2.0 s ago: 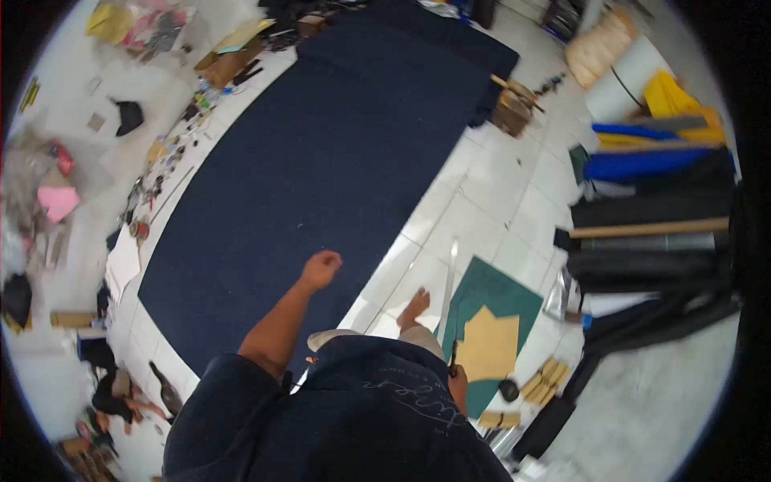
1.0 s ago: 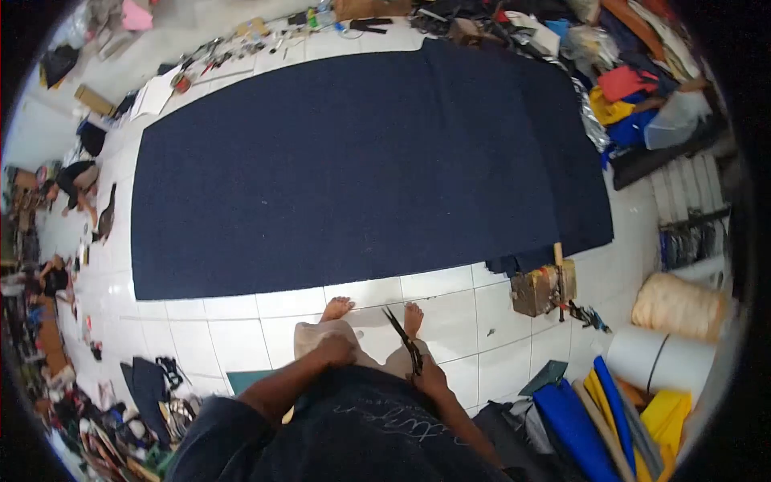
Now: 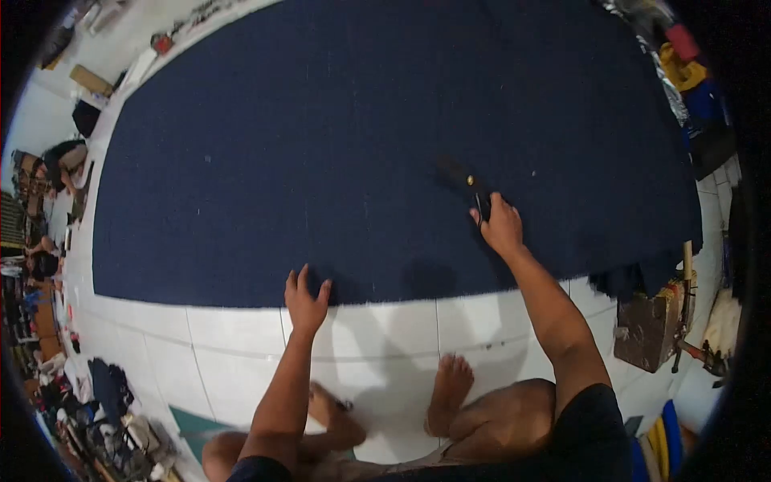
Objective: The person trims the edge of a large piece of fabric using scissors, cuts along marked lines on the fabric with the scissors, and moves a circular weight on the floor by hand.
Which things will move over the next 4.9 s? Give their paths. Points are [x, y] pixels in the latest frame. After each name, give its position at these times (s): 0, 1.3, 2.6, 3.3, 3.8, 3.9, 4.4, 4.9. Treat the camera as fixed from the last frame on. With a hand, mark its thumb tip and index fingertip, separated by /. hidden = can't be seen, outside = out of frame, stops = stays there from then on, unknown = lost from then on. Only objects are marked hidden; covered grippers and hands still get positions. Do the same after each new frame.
black-handled tailor's scissors: [472, 184] [486, 125] [477, 237] [482, 241] [485, 246] [485, 245] [466, 323] [442, 343]
right hand: [476, 209]/[491, 203] [486, 150]/[503, 147] [474, 265]/[494, 245] [477, 266]/[497, 250] [478, 271]/[500, 253] [478, 270]/[500, 253] [462, 343]/[462, 350] [441, 357]/[442, 369]

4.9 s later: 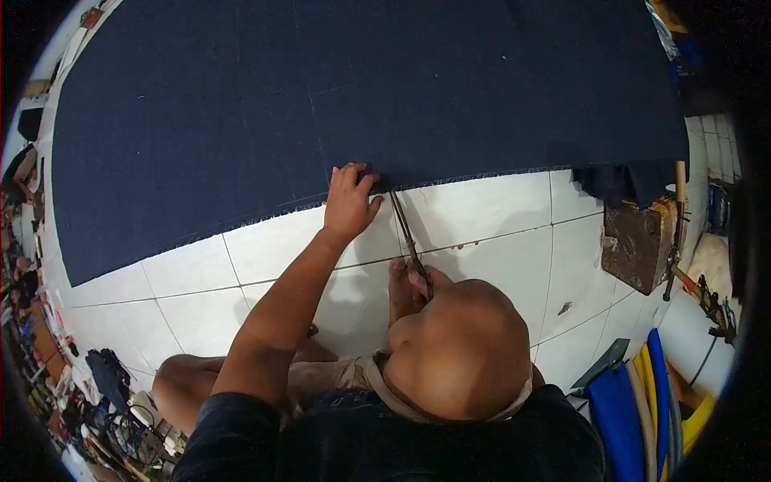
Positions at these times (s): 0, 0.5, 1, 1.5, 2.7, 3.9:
black-handled tailor's scissors: [410, 243] [399, 227] [398, 222] [394, 203] [384, 164] [376, 123]
left hand: [378, 197]/[374, 177] [379, 191]/[380, 184] [379, 190]/[381, 185] [378, 191]/[381, 185] [373, 204]/[372, 191] [393, 224]/[384, 192]
right hand: [411, 260]/[413, 275] [391, 253]/[399, 265] [389, 247]/[401, 264] [384, 230]/[396, 248] [376, 184]/[382, 208] [365, 140]/[380, 165]

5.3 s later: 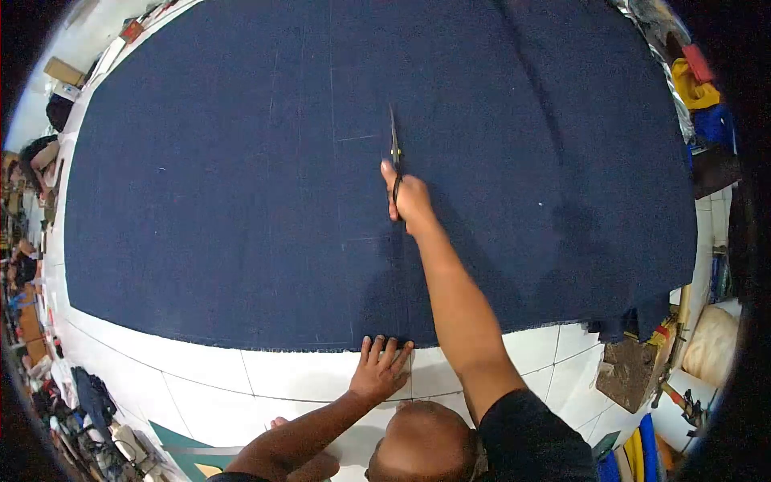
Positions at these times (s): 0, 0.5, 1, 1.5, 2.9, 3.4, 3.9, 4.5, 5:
black-handled tailor's scissors: [396, 154] [391, 112] [386, 87] [385, 80] outside outside outside outside outside
left hand: [408, 374]/[411, 343] [408, 374]/[410, 344] [394, 188]/[368, 155] [389, 164]/[368, 136] [344, 13]/[330, 3] [346, 17]/[333, 8] [347, 19]/[333, 12] stops
right hand: [382, 166]/[392, 197] [378, 117]/[386, 143] [374, 98]/[381, 123] [377, 96]/[384, 118] [361, 6]/[367, 22] outside/[364, 2] outside outside outside

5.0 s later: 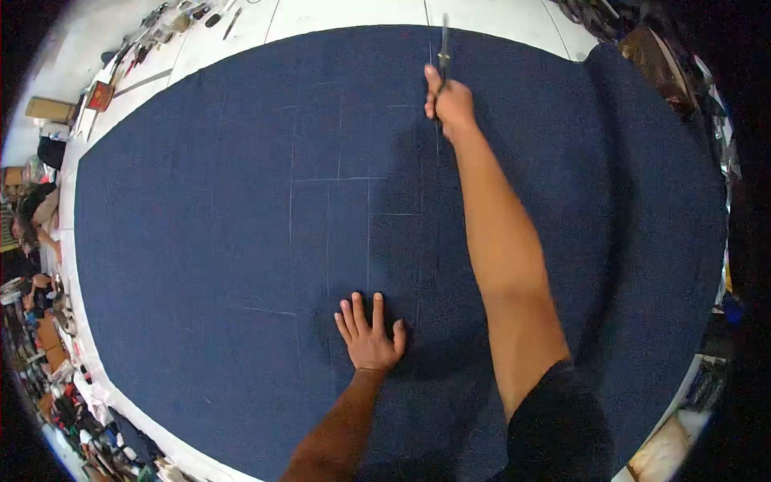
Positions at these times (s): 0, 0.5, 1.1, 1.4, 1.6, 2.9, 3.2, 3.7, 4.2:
black-handled tailor's scissors: [443, 60] [493, 419] [504, 433] outside outside outside stops
left hand: [397, 322]/[376, 296] [399, 323]/[378, 298] outside outside outside outside unknown
right hand: [428, 73]/[430, 97] [477, 426]/[501, 420] [482, 455]/[503, 447] outside outside outside unknown

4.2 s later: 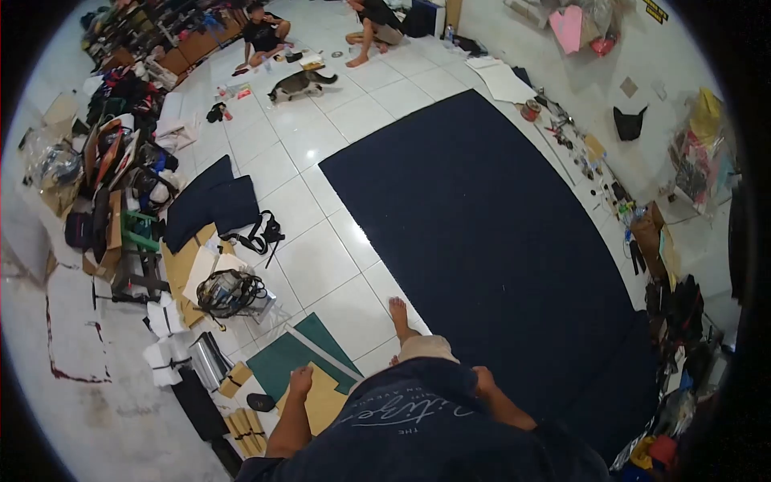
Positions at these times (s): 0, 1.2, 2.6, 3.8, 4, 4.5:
left hand: [311, 368]/[310, 372] [223, 175]/[222, 181] [325, 102]/[325, 105] [492, 387]/[487, 381] [498, 403]/[496, 395] [491, 382]/[489, 377]
right hand: [469, 372]/[471, 376] [355, 233]/[356, 248] [255, 199]/[254, 207] [292, 357]/[291, 352] [328, 420]/[327, 414] outside

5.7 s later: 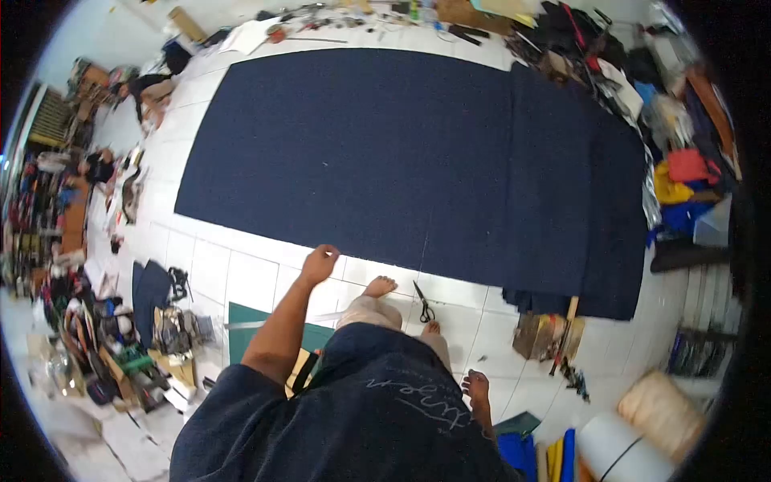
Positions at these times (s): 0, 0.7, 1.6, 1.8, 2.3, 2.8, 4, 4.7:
left hand: [337, 256]/[335, 255] [304, 320]/[303, 317] [185, 296]/[191, 301] [166, 284]/[172, 288] [115, 270]/[119, 273] [132, 282]/[136, 285] [106, 187]/[108, 191] [120, 135]/[121, 138]
right hand: [472, 370]/[470, 373] [446, 289]/[449, 293] [240, 183]/[245, 184] [171, 174]/[175, 175] [160, 219]/[162, 220] [127, 208]/[133, 207] [116, 161]/[120, 161] [142, 124]/[142, 129]

